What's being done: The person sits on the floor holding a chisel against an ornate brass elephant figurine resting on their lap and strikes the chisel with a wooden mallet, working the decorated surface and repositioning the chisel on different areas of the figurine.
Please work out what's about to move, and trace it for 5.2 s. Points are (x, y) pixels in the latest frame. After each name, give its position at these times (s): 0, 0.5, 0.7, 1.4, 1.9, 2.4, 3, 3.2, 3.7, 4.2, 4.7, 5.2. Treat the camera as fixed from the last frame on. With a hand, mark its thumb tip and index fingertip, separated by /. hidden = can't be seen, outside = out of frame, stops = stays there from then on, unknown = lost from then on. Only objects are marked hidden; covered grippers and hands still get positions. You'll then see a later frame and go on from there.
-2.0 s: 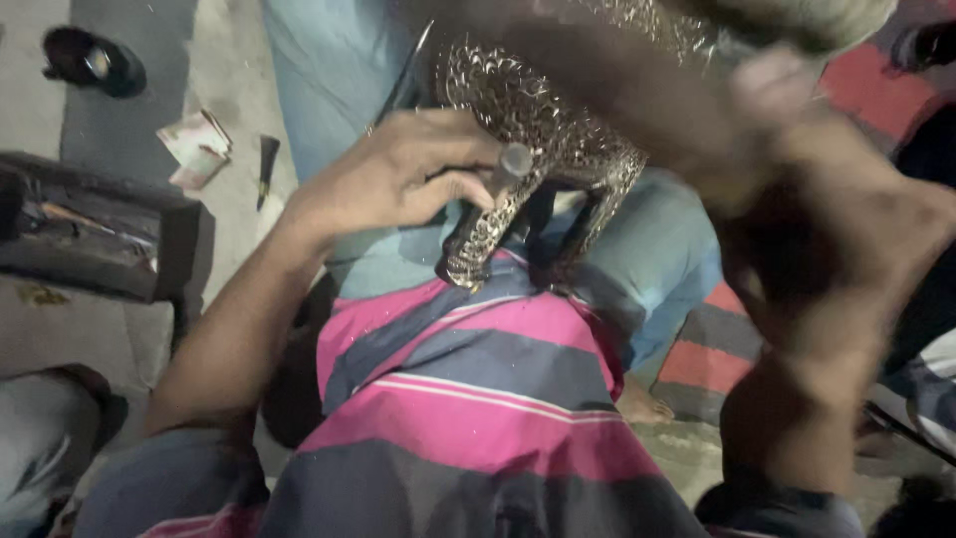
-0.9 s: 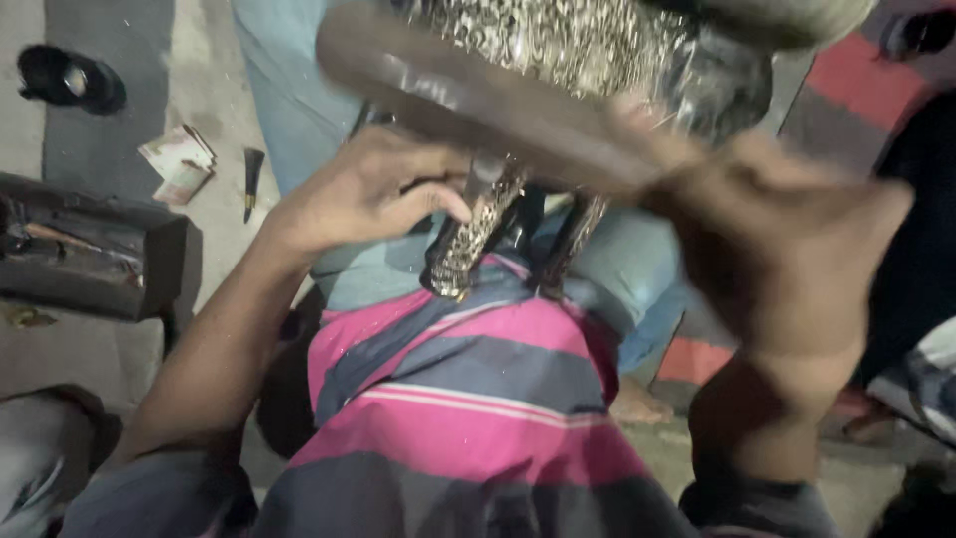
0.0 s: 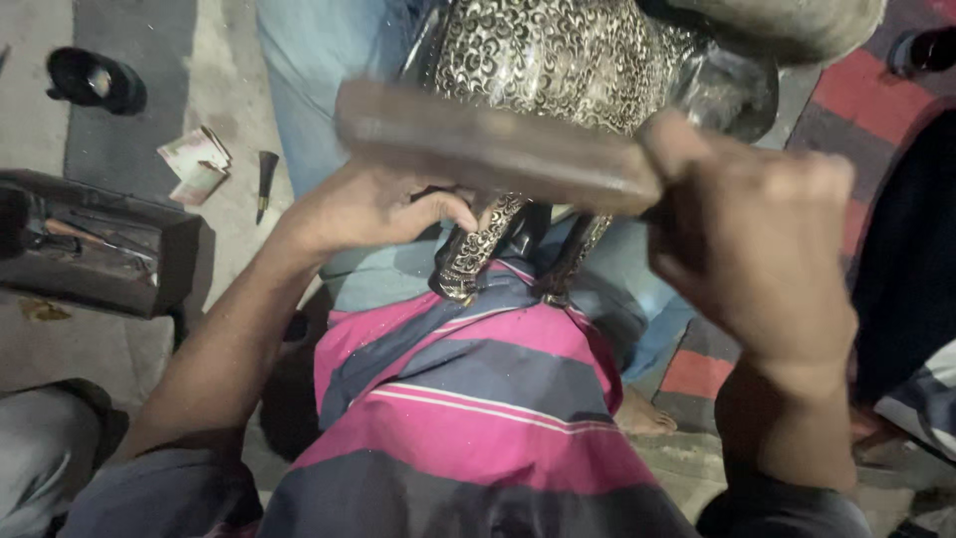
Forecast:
wooden mallet: (500, 145) (539, 142) (500, 155) (518, 159) (506, 152) (645, 85) (556, 146) (535, 135) (518, 148) (512, 169) (503, 185) (507, 175)
left hand: (472, 224)/(476, 199) (469, 223)/(478, 203) (470, 228)/(476, 202) (473, 226)/(475, 205) (462, 233)/(470, 219) (468, 234)/(470, 212) (459, 236)/(462, 226) (462, 237)/(465, 222) (466, 236)/(473, 215) (459, 241)/(464, 224) stops
right hand: (668, 208)/(687, 163) (678, 209)/(691, 171) (687, 218)/(699, 194) (682, 214)/(691, 179) (660, 221)/(678, 188) (652, 206)/(693, 183) (669, 233)/(628, 160) (679, 233)/(661, 143) (651, 227)/(644, 123) (663, 218)/(610, 119) (644, 234)/(637, 128) (663, 247)/(638, 175)

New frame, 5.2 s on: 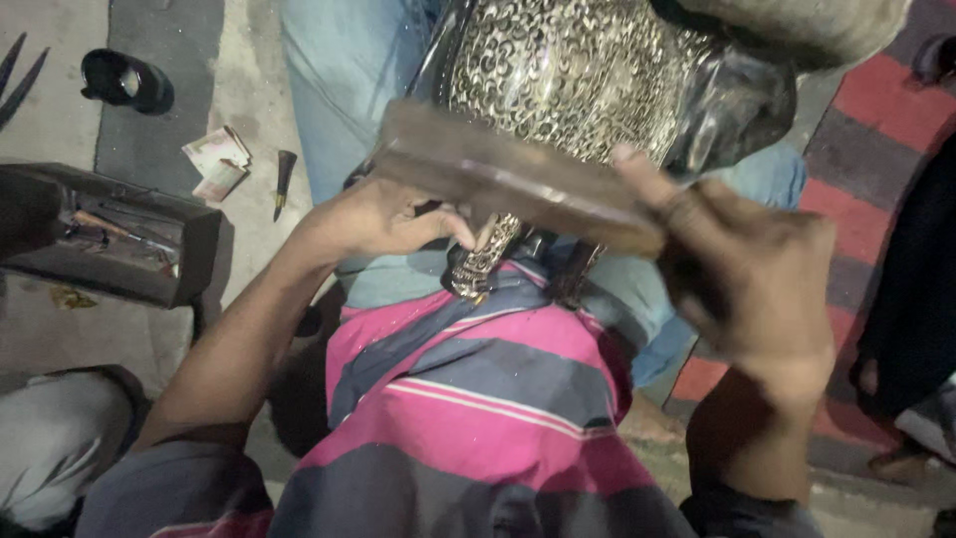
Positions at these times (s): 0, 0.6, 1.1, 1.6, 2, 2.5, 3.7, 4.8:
wooden mallet: (520, 176) (567, 155) (663, 125) (576, 149) (556, 180) (605, 161) (565, 155) (553, 209)
metal chisel: (481, 220) (491, 219) (498, 224) (506, 210) (501, 227) (508, 228) (495, 212) hidden
left hand: (469, 239)/(477, 225) (471, 244)/(477, 218) (470, 248)/(484, 223) (472, 249)/(486, 219) (471, 248)/(489, 217) (471, 248)/(490, 223) (472, 252)/(484, 206) (468, 258)/(495, 224)
right hand: (677, 251)/(652, 177) (668, 259)/(672, 184) (671, 250)/(672, 206) (674, 262)/(689, 200) (683, 269)/(689, 193) (683, 285)/(661, 187) (623, 264)/(667, 198) (657, 274)/(670, 198)

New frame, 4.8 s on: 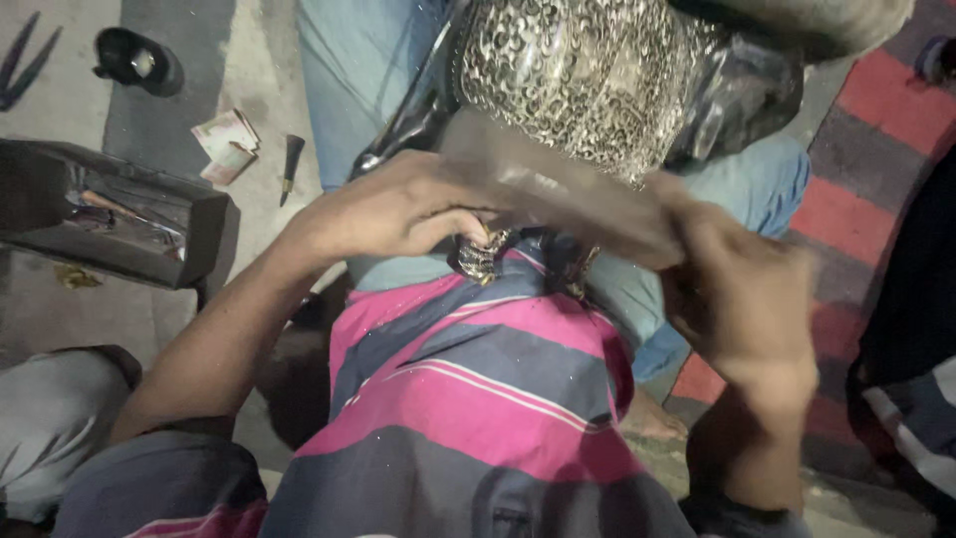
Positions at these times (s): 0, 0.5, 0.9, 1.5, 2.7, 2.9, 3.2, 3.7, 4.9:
wooden mallet: (565, 188) (601, 163) (681, 157) (777, 172) (680, 186) (654, 207) (791, 173) (558, 239) (815, 186)
metal chisel: hidden (519, 211) (517, 223) (506, 215) (499, 234) (494, 242) (504, 220) hidden (483, 238)
left hand: (479, 234)/(507, 201) (484, 234)/(510, 197) (479, 241)/(494, 212) (479, 243)/(503, 207) (462, 246)/(482, 230) (466, 251)/(480, 228) (477, 247)/(487, 212) (461, 257)/(479, 234) (463, 253)/(471, 231)
right hand: (668, 255)/(684, 176) (672, 260)/(698, 176) (674, 280)/(733, 185) (681, 289)/(734, 254) (665, 288)/(712, 226) (668, 294)/(697, 231) (680, 293)/(775, 236) (658, 269)/(666, 237) (683, 282)/(741, 248)

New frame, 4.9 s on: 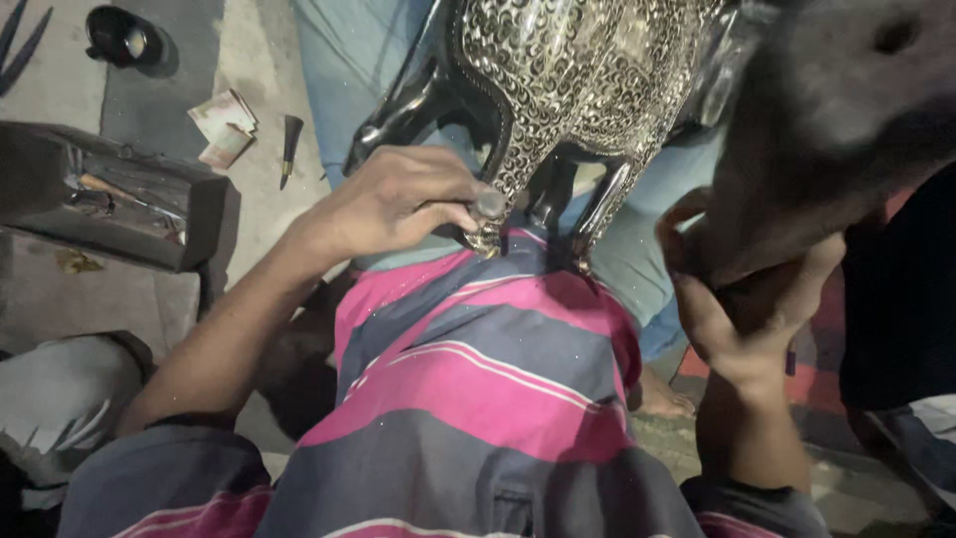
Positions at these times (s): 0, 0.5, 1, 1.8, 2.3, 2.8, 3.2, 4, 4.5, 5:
wooden mallet: (829, 134) (818, 150) (613, 197) (620, 199) (719, 170) (635, 165) (647, 163) (680, 116) (622, 149) (731, 92)
metal chisel: (487, 205) (518, 200) (503, 201) (503, 199) (520, 191) (515, 182) (517, 176) (528, 164) (508, 165) (529, 153)
left hand: (467, 220)/(475, 198) (489, 219)/(512, 178) (482, 216)/(508, 182) (482, 205)/(514, 180) (483, 196)/(515, 173) (491, 197)/(517, 165) (493, 194)/(518, 160) (496, 189)/(518, 153) (495, 185)/(514, 151) (498, 179)/(520, 142)
right hand: (692, 244)/(752, 202) (664, 238)/(715, 211) (691, 225)/(727, 153) (731, 215)/(709, 180) (732, 232)/(700, 159) (730, 221)/(732, 119) (726, 196)/(751, 66) (748, 183)/(741, 95) (760, 194)/(765, 126) (747, 176)/(751, 117)

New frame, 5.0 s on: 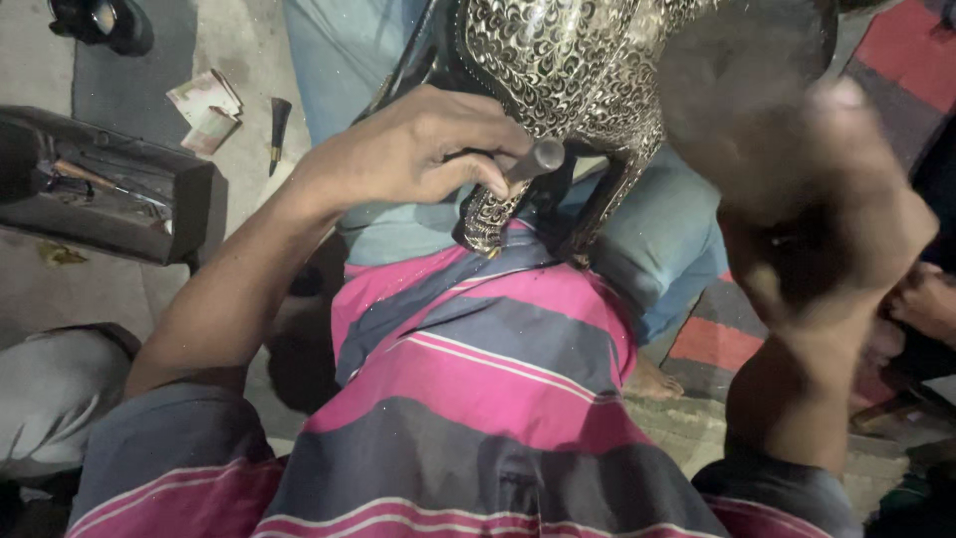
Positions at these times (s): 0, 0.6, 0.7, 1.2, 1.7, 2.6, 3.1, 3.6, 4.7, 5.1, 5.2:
wooden mallet: (739, 112) (647, 143) (664, 147) (642, 149) (721, 110) (723, 125) (662, 119) (649, 125) (619, 99) (615, 82) (651, 74)
metal chisel: (535, 161) (525, 156) (524, 159) (521, 161) (538, 148) (545, 141) (534, 141) (527, 138) hidden hidden hidden
left hand: (503, 187)/(525, 150) (504, 180)/(526, 145) (504, 181)/(519, 148) (507, 181)/(520, 149) (503, 166)/(537, 134) (516, 164)/(533, 130) (515, 158)/(533, 123) (517, 153)/(532, 118) (503, 136)/(521, 125) (487, 134)/(518, 127) (487, 130)/(519, 116)
right hand: (749, 194)/(758, 142) (734, 192)/(748, 118) (740, 181)/(764, 114) (757, 161)/(752, 112) (792, 190)/(807, 126) (765, 179)/(811, 95) (788, 189)/(805, 140) (785, 153)/(787, 102) (788, 131)/(762, 37) (812, 130)/(793, 12) (789, 137)/(775, 37)

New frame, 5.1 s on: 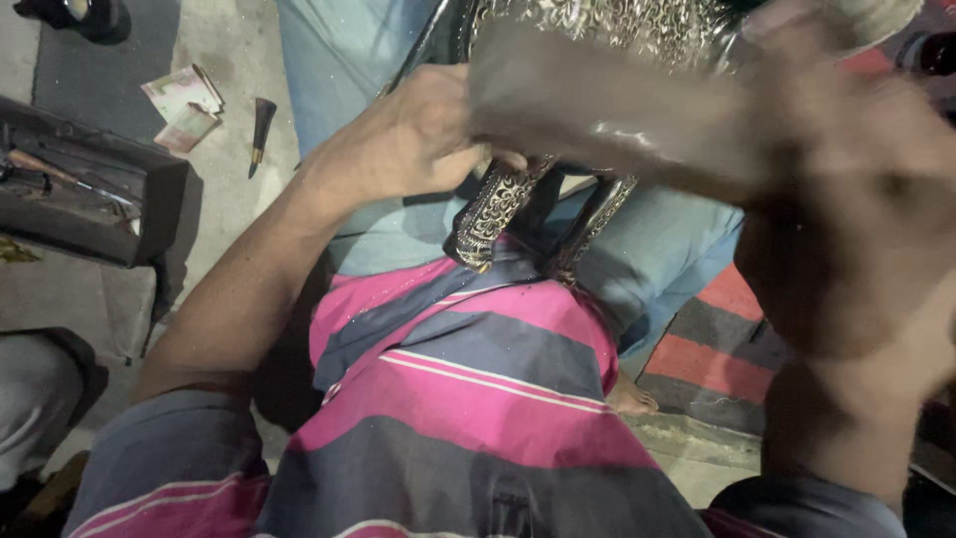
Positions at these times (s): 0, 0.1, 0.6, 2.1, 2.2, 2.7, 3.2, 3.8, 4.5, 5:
wooden mallet: (620, 112) (655, 107) (611, 106) (573, 118) (572, 114) (772, 81) (609, 90) (584, 97) (590, 108) (597, 106)
metal chisel: hidden hidden hidden hidden hidden (490, 54) (495, 116) hidden hidden hidden
left hand: (485, 153)/(517, 148) (484, 149)/(518, 137) (480, 143)/(506, 117) (482, 146)/(511, 101) (478, 153)/(498, 96) (496, 100)/(500, 65) (508, 126)/(522, 101) (471, 126)/(489, 106) (465, 120)/(484, 96) (473, 115)/(488, 90)
right hand: (802, 169)/(798, 61) (781, 175)/(779, 82) (789, 153)/(731, 78) (783, 143)/(696, 48) (797, 134)/(699, 35) (715, 174)/(820, 16) (744, 218)/(780, 80) (719, 199)/(759, 99) (691, 143)/(729, 57) (721, 153)/(745, 62)

